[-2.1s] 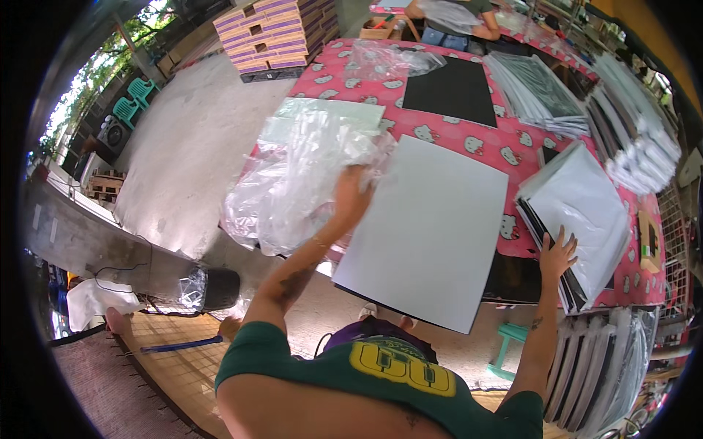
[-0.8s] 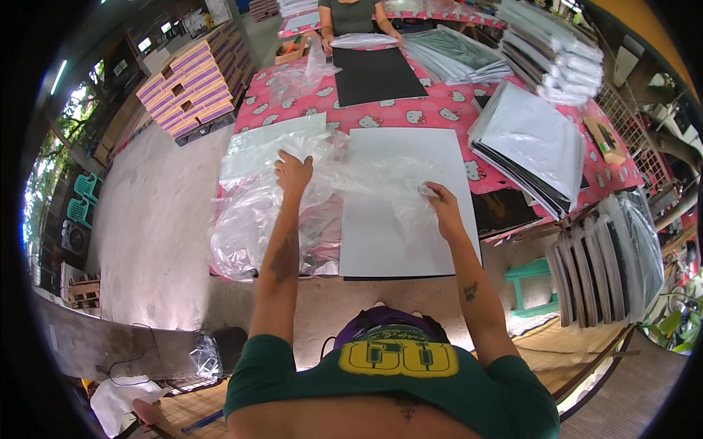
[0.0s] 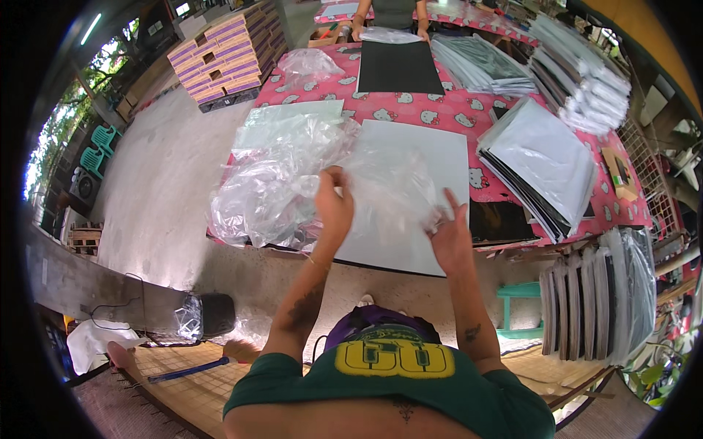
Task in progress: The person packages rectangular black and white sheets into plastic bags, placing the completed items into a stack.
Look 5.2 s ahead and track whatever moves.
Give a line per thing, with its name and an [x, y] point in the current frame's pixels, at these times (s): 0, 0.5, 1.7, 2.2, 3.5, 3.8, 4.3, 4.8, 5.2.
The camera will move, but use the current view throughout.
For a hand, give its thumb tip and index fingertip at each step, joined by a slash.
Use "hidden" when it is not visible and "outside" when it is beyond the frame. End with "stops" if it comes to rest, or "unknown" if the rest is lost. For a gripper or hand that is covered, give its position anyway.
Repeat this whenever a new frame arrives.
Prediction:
black and white rectangular sheet: [404, 195] [404, 195] [404, 195] [404, 195] [425, 137] [423, 111] [436, 120] [539, 150] [545, 164]
clear plastic bag: [387, 195] [411, 218] [421, 261] [409, 267] [421, 129] [432, 55] [441, 90] [546, 137] [555, 151]
left hand: [357, 183]/[356, 179] [385, 187]/[388, 170] [334, 256]/[356, 257] [323, 237]/[340, 227] [252, 115]/[271, 100] [322, 82]/[329, 77] [356, 152]/[358, 154] [478, 138]/[478, 142] [485, 154]/[483, 151]
right hand: [453, 205]/[442, 192] [463, 210]/[457, 191] [507, 227]/[486, 228] [502, 274]/[485, 262] [578, 181]/[563, 161] [536, 117]/[530, 109] [487, 187]/[489, 183] [570, 198]/[577, 203] [564, 228]/[575, 223]

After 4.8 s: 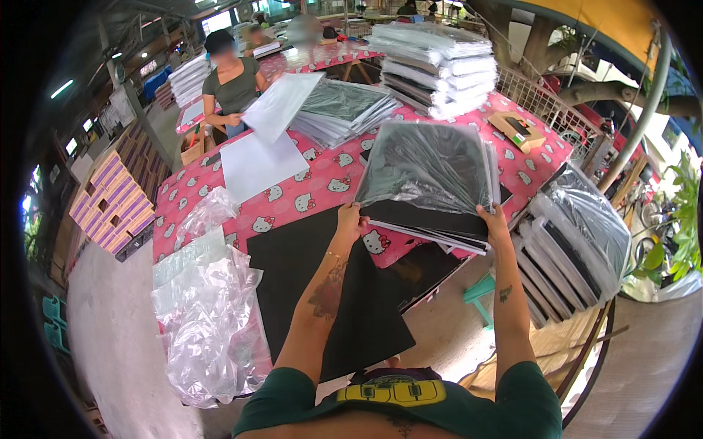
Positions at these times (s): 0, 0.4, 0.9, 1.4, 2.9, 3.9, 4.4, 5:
black and white rectangular sheet: [426, 181] [437, 190] [421, 213] stops
clear plastic bag: [426, 167] [442, 173] [427, 191] stops
clear plastic bag: hidden hidden [216, 325] [217, 330] [358, 257] [344, 350] [310, 243] [333, 335]
left hand: [360, 204]/[362, 207] [375, 215]/[371, 211] [200, 349]/[184, 342] [212, 359]/[209, 358] [179, 330]/[166, 323] [312, 346]/[290, 297] [257, 335]/[237, 328] [218, 361]/[244, 364]
right hand: [481, 207]/[491, 203] [490, 233]/[499, 221] [340, 294]/[339, 282] [259, 335]/[252, 329] [427, 222]/[426, 205] [347, 365]/[336, 374] [438, 282]/[442, 276] [433, 253]/[416, 263]

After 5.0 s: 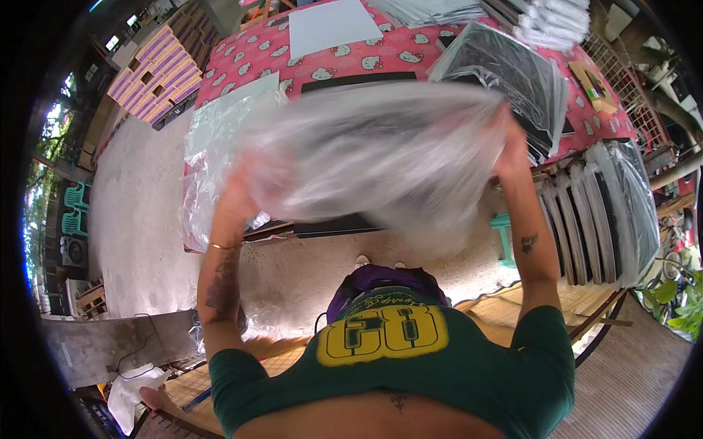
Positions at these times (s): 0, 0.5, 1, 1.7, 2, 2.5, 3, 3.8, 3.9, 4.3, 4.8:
black and white rectangular sheet: [360, 143] [360, 143] [360, 143] [330, 161] [334, 59] [364, 84] [361, 72] [503, 55] [515, 68] [519, 83] [507, 79]
clear plastic bag: [379, 159] [383, 218] [365, 243] [317, 179] outside [353, 63] [356, 51] [511, 42] [522, 57] [522, 77] [511, 70]
left hand: [243, 156]/[271, 164] [293, 219]/[298, 220] [296, 242]/[295, 228] [170, 176]/[187, 149] [212, 60]/[215, 47] [275, 141]/[280, 144] [276, 132]/[283, 135] [421, 48]/[422, 55] [442, 61]/[443, 64] [453, 76]/[451, 72] [450, 79]/[448, 75]
right hand: [505, 108]/[486, 112] [475, 184]/[460, 187] [447, 239]/[446, 220] [552, 160]/[531, 123] [477, 21]/[464, 16] [460, 124]/[456, 116] [440, 120]/[433, 119] [556, 122]/[548, 120] [560, 126]/[558, 125] [564, 145]/[565, 145] [544, 141]/[550, 132]

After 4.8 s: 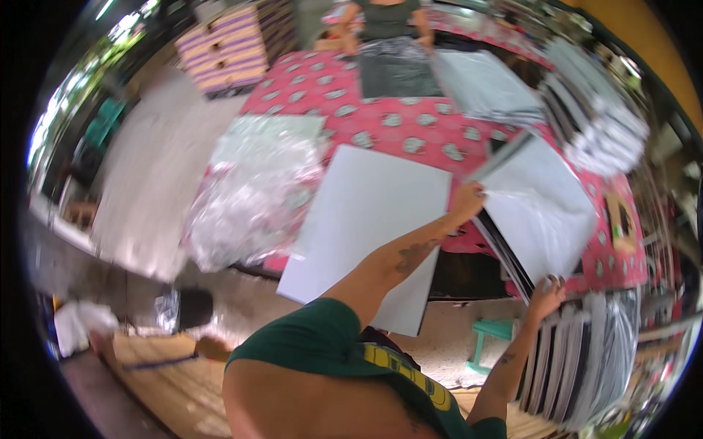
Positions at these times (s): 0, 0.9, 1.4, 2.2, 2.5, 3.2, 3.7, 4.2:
clear plastic bag: [264, 192] [268, 202] [340, 231] [350, 293] [351, 342] [371, 315] [331, 316] [342, 326]
left hand: [481, 194]/[481, 189] [275, 207]/[274, 194] [347, 242]/[349, 241] [307, 263]/[305, 258] [338, 321]/[366, 291] [261, 284]/[269, 286] [244, 247]/[271, 256] [264, 284]/[274, 275]
right hand: [546, 280]/[556, 274] [302, 215]/[297, 206] [364, 261]/[374, 239] [396, 319]/[392, 290] [359, 348]/[351, 340] [477, 324]/[460, 308] [475, 319]/[454, 319] [425, 356]/[422, 338]

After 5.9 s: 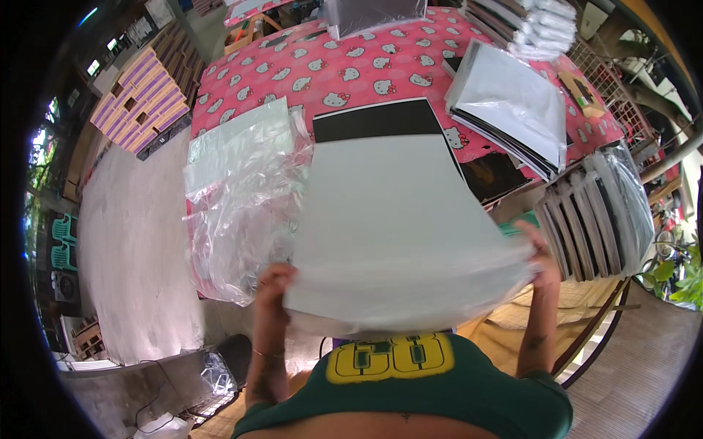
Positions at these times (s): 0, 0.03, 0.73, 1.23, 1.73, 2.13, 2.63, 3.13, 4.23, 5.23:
black and white rectangular sheet: [390, 230] [395, 236] [381, 80] [382, 72] [413, 92] [415, 83] [408, 72] [421, 83] [521, 101] [517, 108]
clear plastic bag: [406, 291] [409, 280] [376, 41] [381, 43] [416, 69] [419, 66] [408, 61] [416, 72] [521, 96] [518, 100]
left hand: [283, 278]/[287, 258] [262, 263]/[272, 242] [264, 94]/[270, 81] [292, 130]/[305, 123] [300, 117]/[320, 112] [266, 121]/[304, 90] [311, 147]/[314, 149] [345, 122]/[344, 116] [459, 97]/[455, 88] [253, 226]/[244, 217]
right hand: [525, 253]/[518, 218] [540, 240]/[529, 204] [499, 86]/[489, 74] [477, 132]/[469, 127] [499, 118]/[491, 107] [520, 116]/[513, 105] [486, 126]/[483, 121] [478, 134]/[477, 127] [558, 156]/[561, 154] [421, 178]/[425, 159]

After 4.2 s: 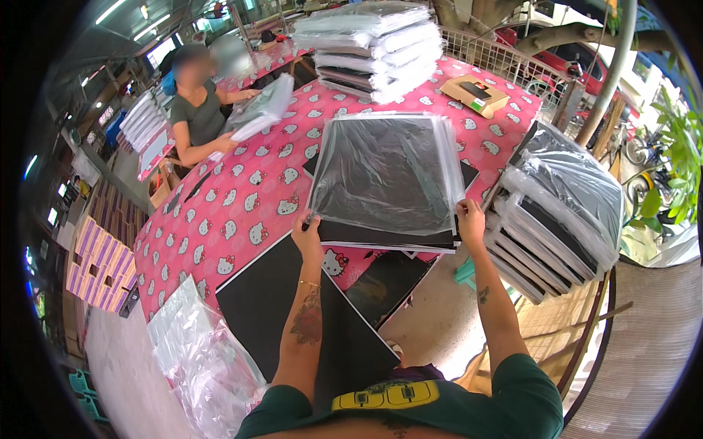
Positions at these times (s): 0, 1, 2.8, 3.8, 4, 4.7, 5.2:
black and white rectangular sheet: [384, 181] [380, 198] stops
clear plastic bag: hidden [216, 391] [363, 350] [301, 398] [296, 425] [254, 345] [272, 434]
left hand: [318, 219]/[311, 210] [212, 398]/[203, 392] [137, 405]/[135, 404] [256, 422]/[239, 406] [282, 424]/[243, 398] [221, 405]/[213, 402] outside
right hand: [461, 209]/[464, 205] [305, 333]/[301, 314] [485, 278]/[471, 261] [333, 376]/[321, 368] [311, 427]/[307, 420] [359, 331]/[355, 308] [381, 412]/[374, 401]

